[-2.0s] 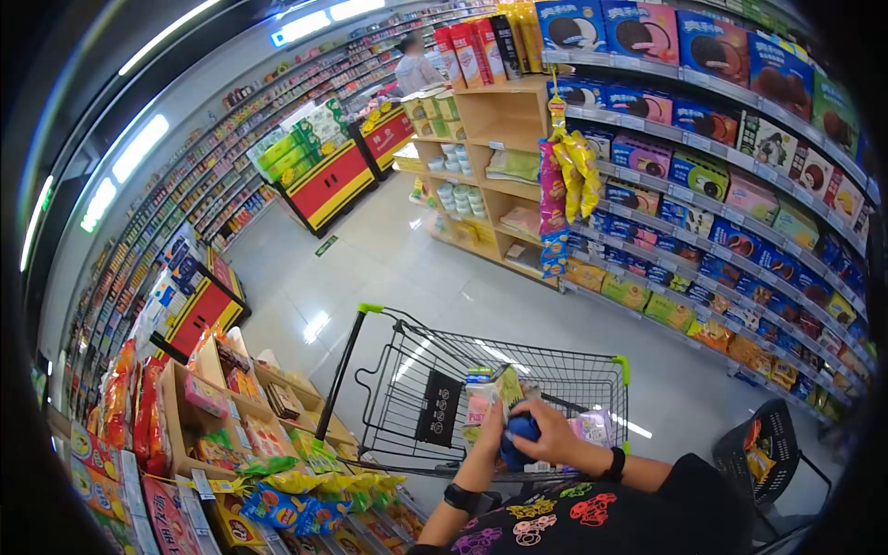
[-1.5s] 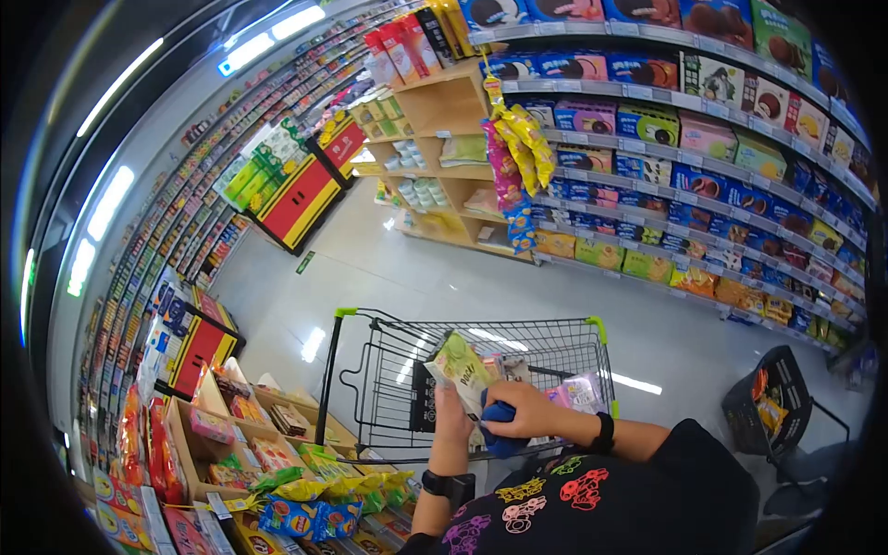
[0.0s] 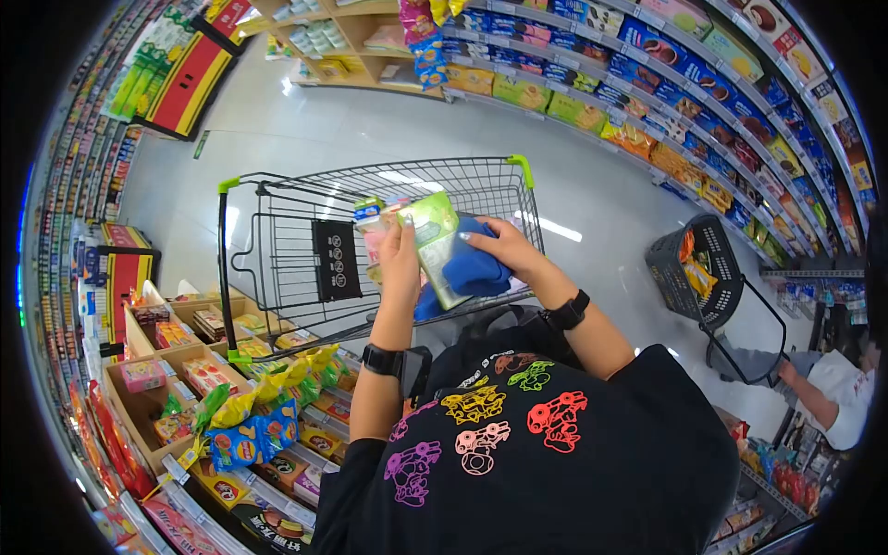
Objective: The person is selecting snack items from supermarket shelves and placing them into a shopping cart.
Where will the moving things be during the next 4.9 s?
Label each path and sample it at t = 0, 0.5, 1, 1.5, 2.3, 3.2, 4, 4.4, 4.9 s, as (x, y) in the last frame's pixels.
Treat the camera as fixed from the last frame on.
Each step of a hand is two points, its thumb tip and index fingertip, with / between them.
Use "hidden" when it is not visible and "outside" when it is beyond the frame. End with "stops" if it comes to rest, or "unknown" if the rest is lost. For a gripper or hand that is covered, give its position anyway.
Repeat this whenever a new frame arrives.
blue cleaning cloth: (476, 261) (459, 284) (452, 291) (391, 284) (374, 271) (526, 309) (548, 293) (500, 283) (498, 275)
green Pocky box: (437, 247) (446, 266) (452, 268) stops
pink snack box: (375, 244) (375, 244) (375, 244) (375, 244) (371, 246) (445, 226) (494, 224) (446, 206) (438, 213)
left hand: (410, 226)/(411, 211) (442, 276)/(446, 271) (442, 285)/(444, 282) (363, 264)/(363, 264) (368, 262)/(366, 246) (474, 250)/(427, 204) (509, 233)/(544, 210) (441, 220)/(471, 188) (409, 183)/(415, 158)
right hand: (465, 240)/(462, 229) (456, 275)/(463, 255) (452, 288)/(454, 275) (371, 261)/(385, 261) (368, 245)/(373, 239) (525, 258)/(490, 241) (540, 295)/(578, 236) (484, 313)/(529, 232) (500, 277)/(485, 226)

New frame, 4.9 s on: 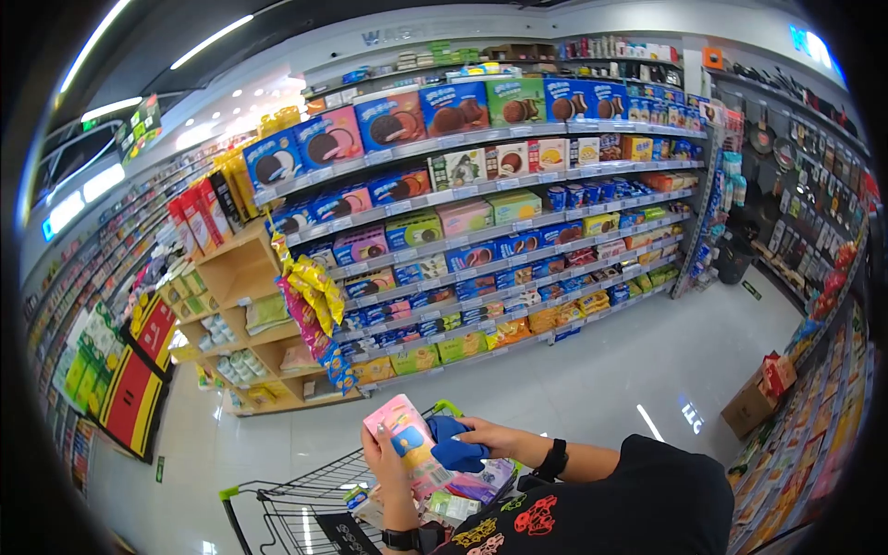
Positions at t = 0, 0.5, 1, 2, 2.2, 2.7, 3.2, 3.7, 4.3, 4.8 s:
blue cleaning cloth: (457, 444) (426, 438) (451, 471) (450, 505) (436, 515) (382, 524) (368, 519) (389, 505) (421, 494) (456, 456)
pink snack box: (407, 441) (400, 436) (419, 459) (450, 507) (436, 507) (420, 531) stops
white biscuit stick box: (368, 512) (368, 512) (368, 512) (368, 512) (368, 512) (369, 512) (357, 510) (341, 494) (369, 500) (408, 462)
left hand: (381, 428)/(377, 416) (401, 444)/(416, 428) (405, 450)/(420, 445) (417, 505)/(434, 512) (398, 514)/(411, 519) (367, 515)/(362, 515) (362, 516)/(344, 512) (354, 497)/(321, 485) (342, 510)/(355, 478) (396, 472)/(379, 459)
right hand: (456, 440)/(434, 428) (421, 440)/(415, 412) (450, 469)/(443, 448) (452, 509)/(450, 494) (420, 516)/(431, 504) (367, 516)/(375, 503) (361, 517)/(359, 497) (381, 503)/(367, 485) (435, 505)/(409, 484) (448, 455)/(437, 441)

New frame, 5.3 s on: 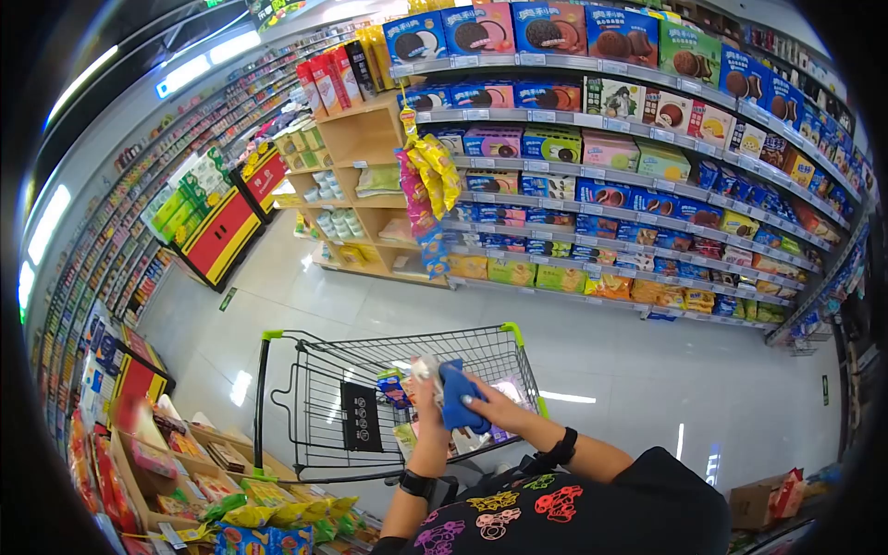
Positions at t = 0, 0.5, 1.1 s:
blue cleaning cloth: (461, 397) (491, 419) (465, 426)
white biscuit stick box: (430, 382) (454, 407) (443, 410)
left hand: (424, 375)/(413, 357) (434, 388)/(444, 370) (439, 415)/(443, 414)
right hand: (462, 400)/(457, 372) (480, 406)/(472, 402) (460, 421)/(472, 403)

